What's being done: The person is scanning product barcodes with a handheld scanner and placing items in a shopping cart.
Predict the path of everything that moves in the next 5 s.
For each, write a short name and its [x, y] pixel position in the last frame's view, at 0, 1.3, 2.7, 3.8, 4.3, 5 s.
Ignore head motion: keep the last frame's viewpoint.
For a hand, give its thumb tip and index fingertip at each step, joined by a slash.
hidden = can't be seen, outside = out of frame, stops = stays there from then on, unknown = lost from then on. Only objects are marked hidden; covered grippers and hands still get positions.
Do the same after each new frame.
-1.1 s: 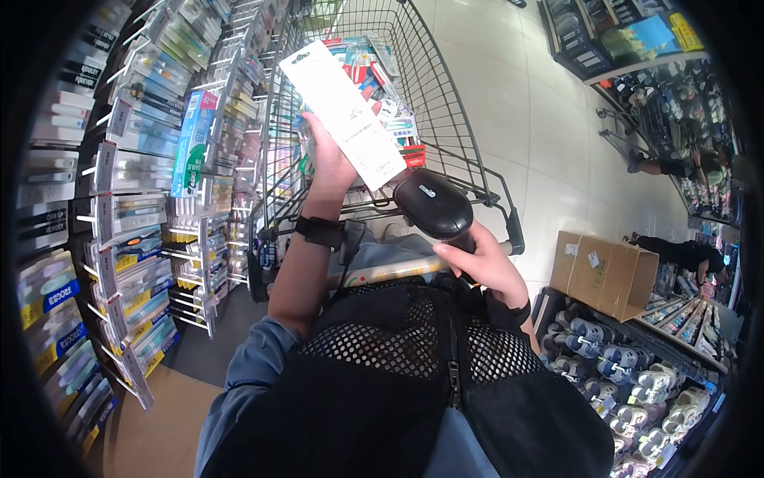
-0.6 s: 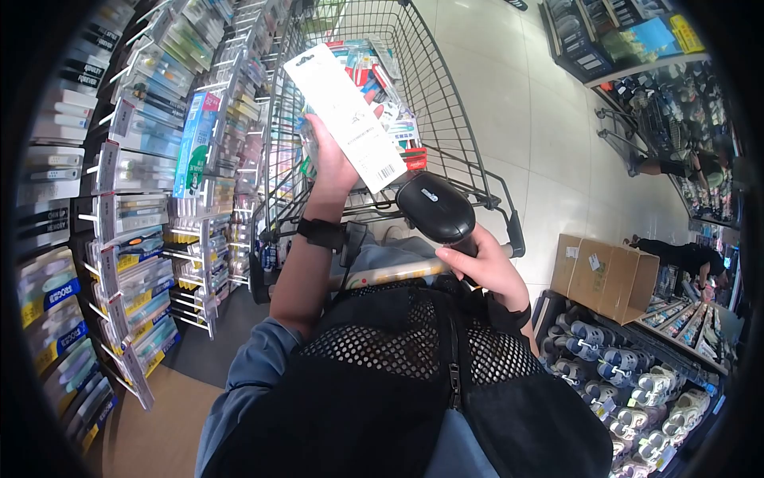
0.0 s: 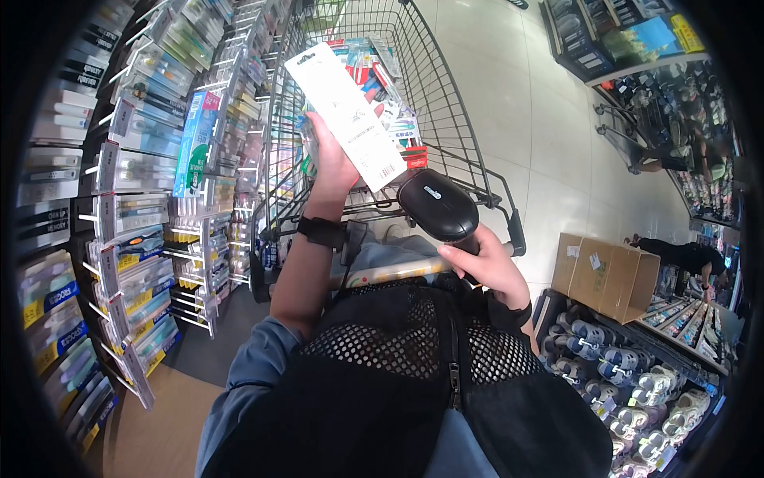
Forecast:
black handheld barcode scanner: [441, 210] [453, 197] [445, 123] [460, 47] [449, 25] [444, 22]
white pack of black toothbrushes: [347, 117] [360, 136] [417, 38] stops
wire shopping cart: [381, 146] [381, 146] [381, 146] outside outside outside
left hand: [305, 110]/[348, 86] [362, 139]/[367, 128] [136, 62]/[130, 41] unknown
right hand: [440, 252]/[439, 225] [454, 244]/[455, 224] [457, 129]/[436, 134] [472, 52]/[453, 54] [460, 27]/[442, 32] [454, 28]/[437, 31]

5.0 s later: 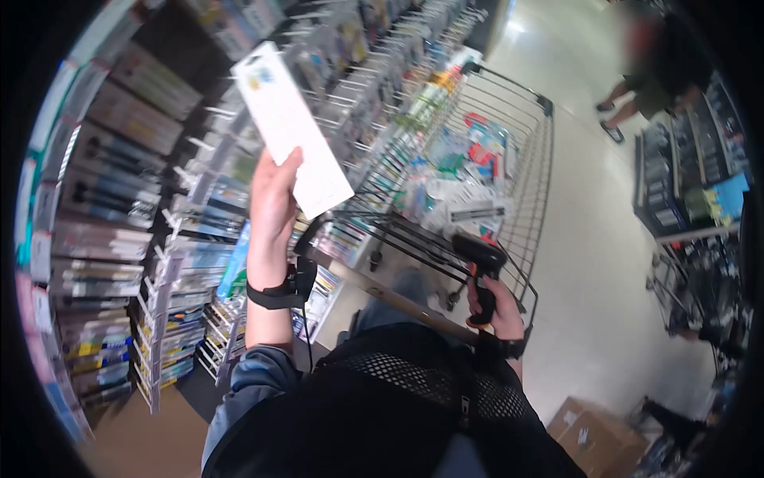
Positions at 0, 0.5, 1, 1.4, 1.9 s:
black handheld barcode scanner: [480, 262] [501, 264] stops
pack of yellow and white toothbrushes: [292, 129] [462, 156] [481, 173] [448, 165] [461, 167]
left hand: [296, 152]/[299, 133] [455, 184]/[454, 164] [468, 191]/[480, 156] [431, 151]/[464, 162] [444, 165]/[472, 162]
right hand: [483, 278]/[468, 269] [504, 283]/[485, 267] [503, 282]/[484, 268] [499, 286]/[483, 269] [499, 288]/[486, 269]

